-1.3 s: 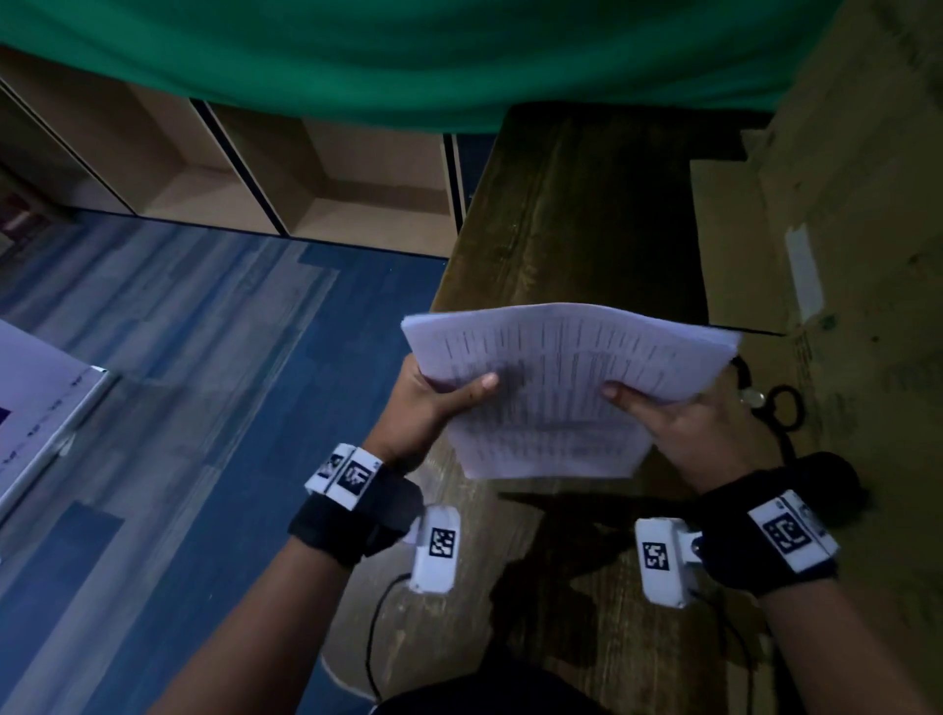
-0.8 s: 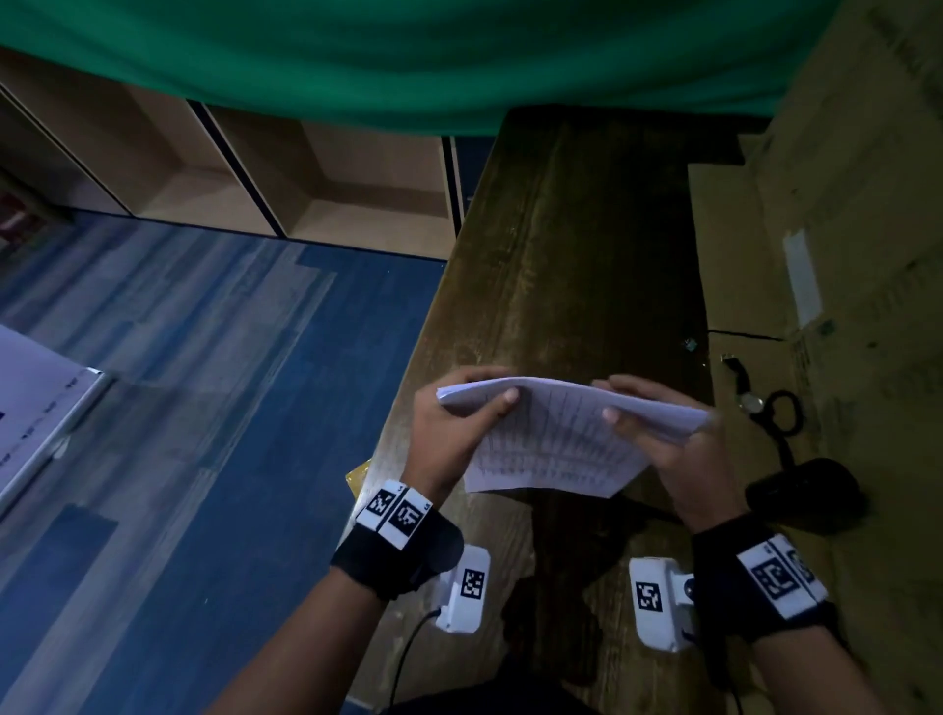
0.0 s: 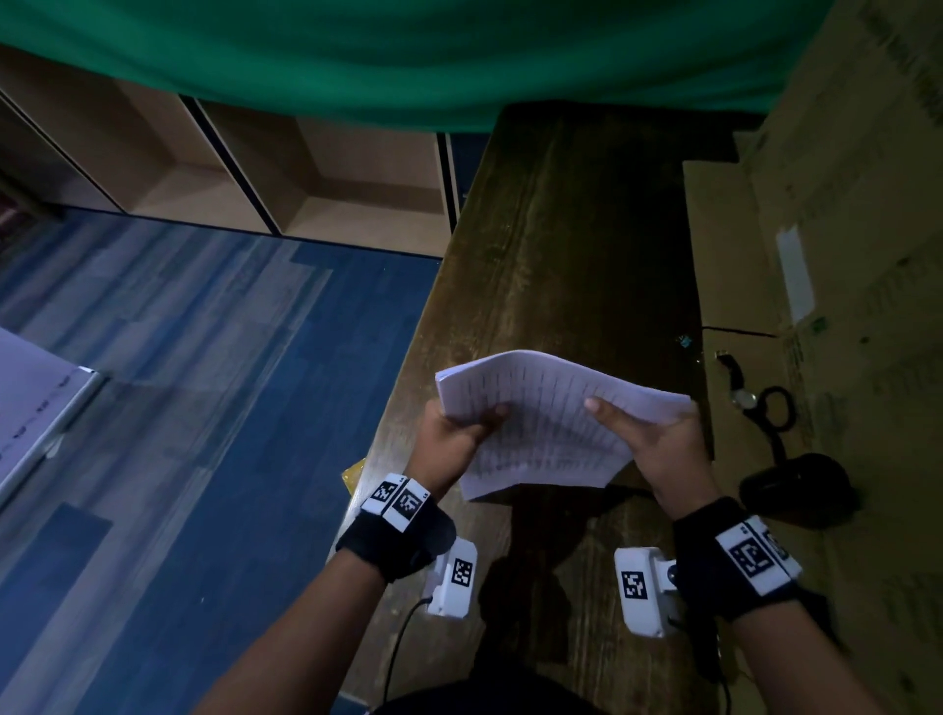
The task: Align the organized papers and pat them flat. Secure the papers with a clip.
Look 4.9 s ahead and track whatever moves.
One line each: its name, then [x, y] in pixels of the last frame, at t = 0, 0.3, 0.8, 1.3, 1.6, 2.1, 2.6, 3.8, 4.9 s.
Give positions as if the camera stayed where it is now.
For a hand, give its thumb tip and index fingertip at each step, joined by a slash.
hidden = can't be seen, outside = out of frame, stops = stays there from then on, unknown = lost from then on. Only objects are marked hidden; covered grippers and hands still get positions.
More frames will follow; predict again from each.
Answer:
stack of printed white papers: [548, 420] [540, 421] [549, 420] [519, 494] [488, 501] [489, 519] [497, 521] [508, 522] [504, 515]
small teal binder clip: [684, 341] [684, 341] [684, 341] [684, 341] [683, 342] [640, 374] [588, 414] [576, 434] [560, 423]
left hand: [503, 407]/[501, 389] [491, 402]/[502, 399] [493, 415]/[500, 425] [496, 432]/[478, 434] [470, 450]/[458, 449] [466, 469]/[457, 469] [487, 479]/[475, 487] [496, 473]/[479, 471] [500, 454]/[487, 466]
right hand: [586, 410]/[612, 386] [575, 424]/[597, 415] [581, 429]/[604, 412] [670, 356]/[683, 341] [675, 366]/[683, 331] [660, 407]/[646, 397] [591, 413]/[591, 410] [580, 433]/[576, 434] [570, 439]/[563, 439]

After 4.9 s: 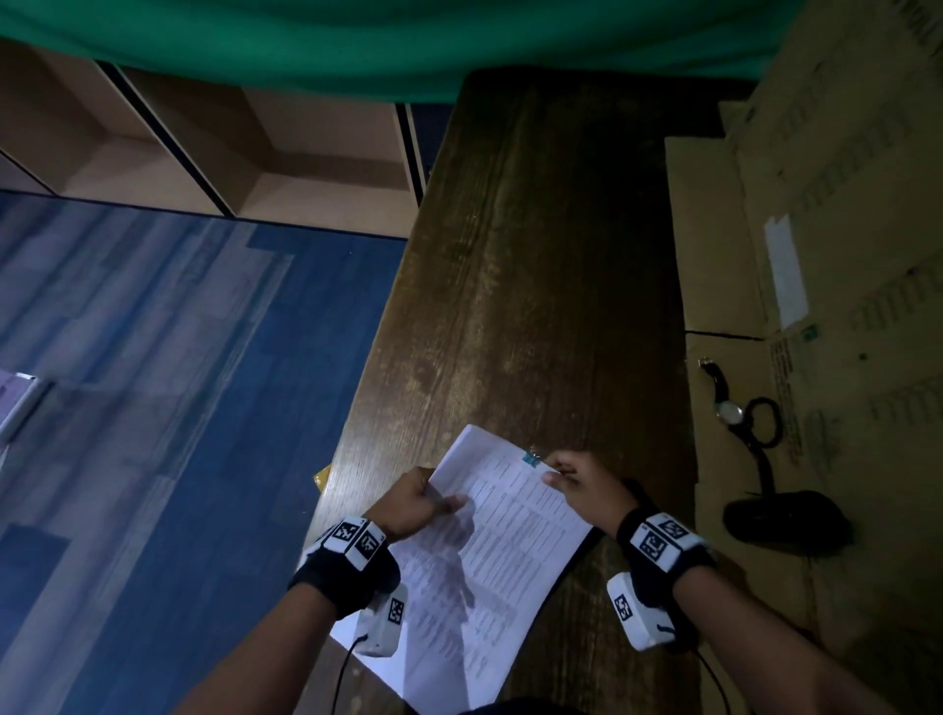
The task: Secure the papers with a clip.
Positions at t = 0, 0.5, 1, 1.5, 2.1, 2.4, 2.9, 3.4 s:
stack of printed white papers: [471, 568] [476, 570] [472, 579] [468, 578] [468, 551] [471, 507] [434, 396] [436, 375]
small teal binder clip: [532, 458] [505, 454] [510, 465] [512, 469] [510, 439] [500, 395] [436, 302] [447, 284]
left hand: [466, 497]/[452, 508] [460, 450]/[463, 467] [466, 459]/[472, 466] [469, 458]/[475, 464] [431, 509]/[428, 519] [406, 503]/[396, 516] [387, 427]/[365, 408] [380, 404]/[370, 374]
right hand: [542, 475]/[535, 474] [524, 447]/[513, 449] [514, 454]/[509, 463] [497, 481]/[500, 477] [551, 470]/[549, 468] [557, 416]/[561, 411] [483, 479]/[474, 483] [473, 456]/[463, 460]

